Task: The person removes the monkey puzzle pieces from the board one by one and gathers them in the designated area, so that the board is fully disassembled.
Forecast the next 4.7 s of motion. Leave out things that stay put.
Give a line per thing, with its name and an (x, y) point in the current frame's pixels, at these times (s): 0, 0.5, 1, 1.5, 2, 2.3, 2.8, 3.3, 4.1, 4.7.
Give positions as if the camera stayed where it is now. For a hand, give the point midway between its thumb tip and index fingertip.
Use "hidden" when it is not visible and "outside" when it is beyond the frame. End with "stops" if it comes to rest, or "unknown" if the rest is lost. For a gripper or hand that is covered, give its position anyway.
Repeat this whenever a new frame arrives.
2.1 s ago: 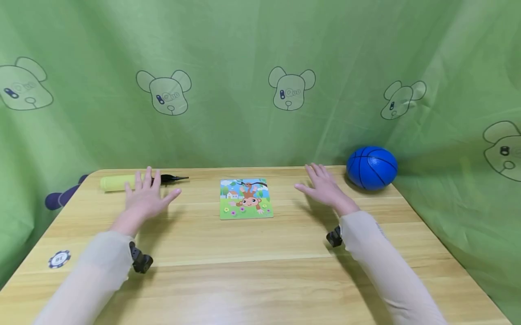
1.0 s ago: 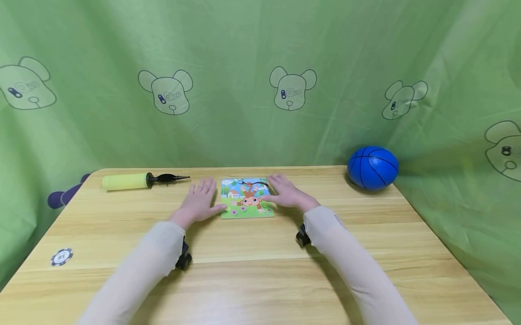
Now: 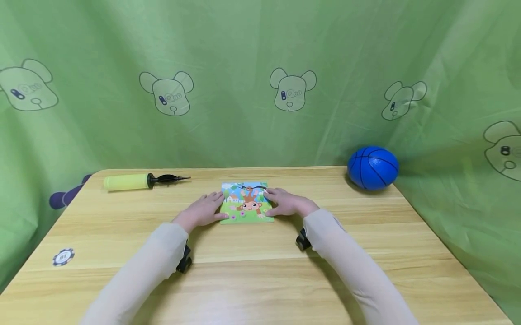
monkey puzzle board: (247, 203) (244, 215) (242, 230) (243, 240) stops
cloud and leaf corner puzzle piece: (231, 189) (227, 200) (224, 213) (225, 222) stops
monkey tail puzzle piece: (246, 189) (242, 199) (240, 211) (242, 220) stops
tree branch corner puzzle piece: (260, 189) (257, 199) (256, 211) (257, 219) stops
house puzzle piece: (231, 200) (228, 213) (225, 228) (226, 238) stops
monkey face puzzle piece: (247, 201) (245, 213) (243, 228) (244, 237) stops
left hand: (240, 204) (237, 217) (233, 229) (233, 238) (234, 233) stops
right hand: (277, 202) (276, 214) (276, 227) (278, 237) (278, 239) (278, 238) (275, 237) (265, 226) (233, 226) (233, 225)

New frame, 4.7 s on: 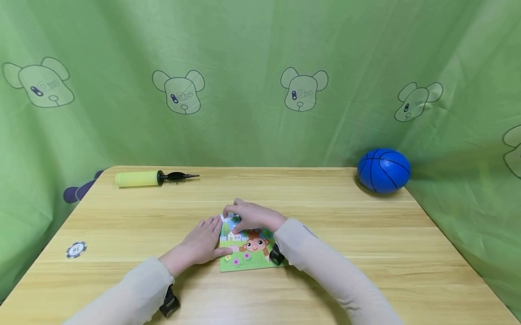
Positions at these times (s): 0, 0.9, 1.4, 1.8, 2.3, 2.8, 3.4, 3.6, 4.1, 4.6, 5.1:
cloud and leaf corner puzzle piece: (233, 222) (235, 223) (267, 212) (294, 210) (301, 213) stops
right hand: (241, 225) (250, 215) (283, 205) (310, 203) (315, 205) (315, 205) (295, 206) (285, 209) (258, 222) stops

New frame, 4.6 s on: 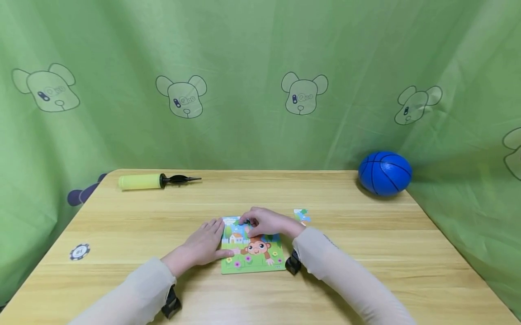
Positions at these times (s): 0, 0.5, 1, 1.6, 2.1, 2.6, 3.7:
monkey tail puzzle piece: (247, 225) (249, 224) (249, 223) (247, 223) (268, 215) (309, 211) (331, 215)
right hand: (256, 228) (256, 227) (260, 220) (265, 217) (288, 211) (324, 205) (346, 209)

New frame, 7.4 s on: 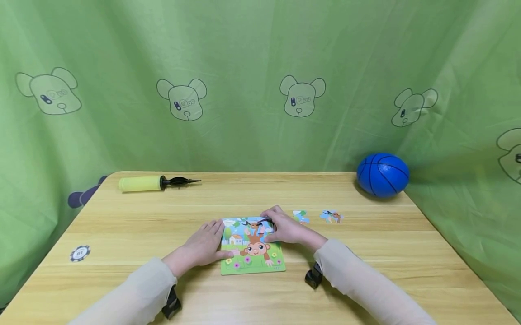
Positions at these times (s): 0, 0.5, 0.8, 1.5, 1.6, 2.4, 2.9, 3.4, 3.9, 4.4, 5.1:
tree branch corner puzzle piece: (267, 226) (266, 223) (270, 219) (317, 208) (327, 208) (361, 215) stops
right hand: (274, 226) (277, 220) (284, 214) (334, 201) (343, 201) (375, 208) (375, 210) (373, 207) (347, 197) (302, 208) (259, 232)

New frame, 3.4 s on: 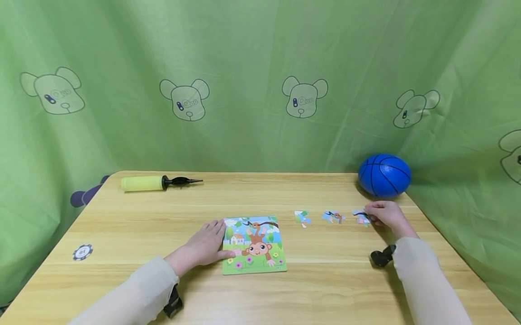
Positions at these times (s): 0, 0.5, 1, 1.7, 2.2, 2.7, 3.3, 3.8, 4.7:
house puzzle piece: (237, 242) (237, 242) (237, 242) (237, 242) (237, 242) (237, 241) (239, 237) (240, 239) (287, 232)
right hand: (374, 208) (349, 198) (304, 208) (261, 232) (253, 242) (253, 243) (255, 236) (258, 234) (303, 224)

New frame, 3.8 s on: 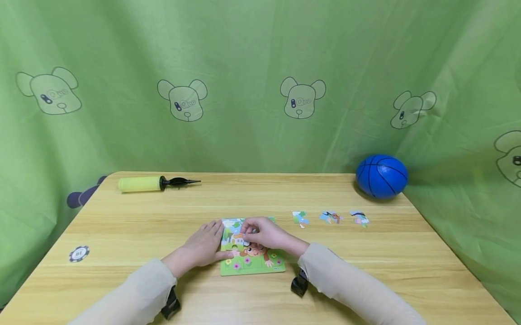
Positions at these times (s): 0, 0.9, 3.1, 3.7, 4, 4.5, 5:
house puzzle piece: (239, 239) (285, 233) hidden hidden hidden hidden hidden
right hand: (256, 235) (301, 225) (282, 235) (266, 237) (263, 237) (264, 239) (263, 234)

